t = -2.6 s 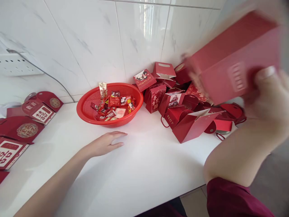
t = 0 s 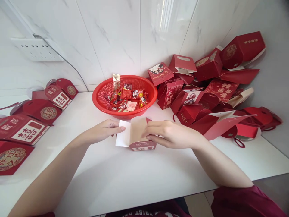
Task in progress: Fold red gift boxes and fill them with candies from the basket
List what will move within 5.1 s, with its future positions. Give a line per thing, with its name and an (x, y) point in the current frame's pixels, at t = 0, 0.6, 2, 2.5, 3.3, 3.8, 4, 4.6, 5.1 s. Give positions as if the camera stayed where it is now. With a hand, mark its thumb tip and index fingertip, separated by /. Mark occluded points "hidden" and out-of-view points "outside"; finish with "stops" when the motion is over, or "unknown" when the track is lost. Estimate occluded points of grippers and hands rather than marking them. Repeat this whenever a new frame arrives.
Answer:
red gift box with double-happiness label: (140, 134) (140, 135) (138, 136) (142, 140) (137, 136) (137, 134) (137, 134) (136, 134) (138, 137)
red snack packet with yellow lettering: hidden hidden hidden hidden hidden hidden hidden (133, 104) (137, 140)
left hand: (127, 130)/(126, 137) (126, 136)/(120, 135) (139, 151)/(127, 150) (139, 155)/(131, 147) (136, 147)/(133, 121) (135, 147)/(132, 121) (135, 148)/(132, 122) (136, 148)/(133, 122) (137, 149)/(132, 119)
right hand: (151, 138)/(145, 141) (157, 131)/(152, 136) (147, 147)/(152, 143) (141, 128)/(136, 124) (150, 112)/(147, 121) (136, 89)/(138, 89) (136, 101)/(139, 98) (142, 101)/(134, 98) (145, 133)/(142, 140)

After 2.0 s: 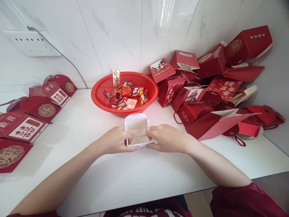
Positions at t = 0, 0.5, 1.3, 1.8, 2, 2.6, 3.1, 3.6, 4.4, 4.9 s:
red gift box with double-happiness label: (138, 134) (142, 138) (138, 134) stops
red snack packet with yellow lettering: hidden hidden hidden hidden hidden (133, 102) (137, 138) (138, 139) (135, 138) (135, 138)
left hand: (139, 149)/(127, 148) (139, 153)/(130, 145) (136, 146)/(133, 119) (135, 145)/(132, 119) (135, 146)/(132, 120) (136, 146)/(133, 120) (137, 148)/(132, 117) (137, 147)/(133, 118) stops
right hand: (147, 145)/(153, 142) (141, 126)/(136, 122) (150, 110)/(147, 119) (137, 86)/(139, 86) (136, 99)/(139, 95) (142, 98)/(134, 95) (145, 131)/(142, 139) (139, 135)/(138, 142) (120, 101)/(115, 103) (126, 107)/(112, 100)

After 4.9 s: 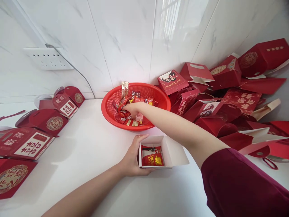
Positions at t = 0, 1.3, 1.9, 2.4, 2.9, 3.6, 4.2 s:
small red and white wrapped candy: hidden (144, 113) (159, 136) (153, 146) (152, 146) stops
right hand: (137, 119)/(122, 110) (144, 114)/(144, 117) (160, 133)/(165, 139) (154, 124)/(158, 131) (139, 126)/(134, 127) (140, 126)/(134, 118) (126, 122)/(120, 120)

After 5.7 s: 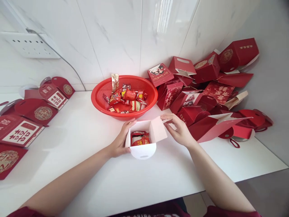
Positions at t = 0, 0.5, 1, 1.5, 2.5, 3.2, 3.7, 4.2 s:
red gift box with double-happiness label: (141, 137) (145, 142) (143, 145) (141, 145) outside outside outside outside
red snack packet with yellow lettering: (142, 142) (146, 146) hidden hidden hidden hidden hidden hidden
left hand: (132, 150)/(135, 121) (127, 144)/(131, 128) (135, 139)/(136, 130) (132, 142)/(131, 129) outside outside outside (37, 153)/(18, 135)
right hand: (166, 124)/(161, 118) (160, 153)/(154, 123) (155, 164)/(144, 137) (152, 144)/(145, 131) (154, 144)/(150, 131) (152, 151)/(146, 137) (150, 155)/(142, 142) (148, 157)/(140, 148)

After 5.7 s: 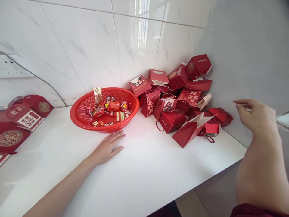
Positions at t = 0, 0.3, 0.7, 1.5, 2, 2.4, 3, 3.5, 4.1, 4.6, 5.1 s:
red gift box with cord handles: (173, 121) (173, 121) (170, 122) (122, 152) (127, 158) (127, 157) (129, 155) (128, 159) (126, 159) (127, 154) (129, 151)
right hand: (235, 102)/(231, 101) (210, 108)/(204, 105) (176, 118)/(173, 122) (123, 173)/(125, 171) (135, 173)/(120, 151) (131, 170)/(118, 148) (142, 139)/(137, 138) (137, 146)/(134, 151) (137, 147)/(134, 151) (137, 145)/(125, 140) (130, 171)/(133, 128)

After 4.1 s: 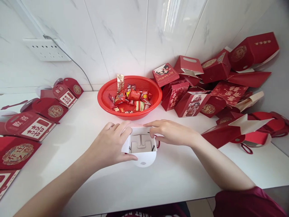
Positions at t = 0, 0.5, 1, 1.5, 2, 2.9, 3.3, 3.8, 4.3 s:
red gift box with cord handles: (143, 145) (143, 141) (145, 138) (144, 138) (144, 137) (142, 137) stops
orange-red candy packet: (135, 95) (135, 95) (135, 95) (135, 95) (135, 95) (135, 95) (135, 95) (132, 98) (129, 101)
left hand: (137, 158)/(134, 133) (141, 155)/(138, 121) (145, 158)/(134, 118) (144, 155)/(134, 119) (143, 149)/(139, 127) (141, 150)/(137, 126) (140, 153)/(137, 127) stops
right hand: (157, 136)/(153, 139) (157, 135)/(145, 127) (149, 157)/(154, 117) (145, 155)/(153, 118) (143, 151)/(153, 116) (157, 110)/(152, 100) (137, 84)/(136, 76) (134, 101)/(134, 94) (130, 104)/(131, 94)

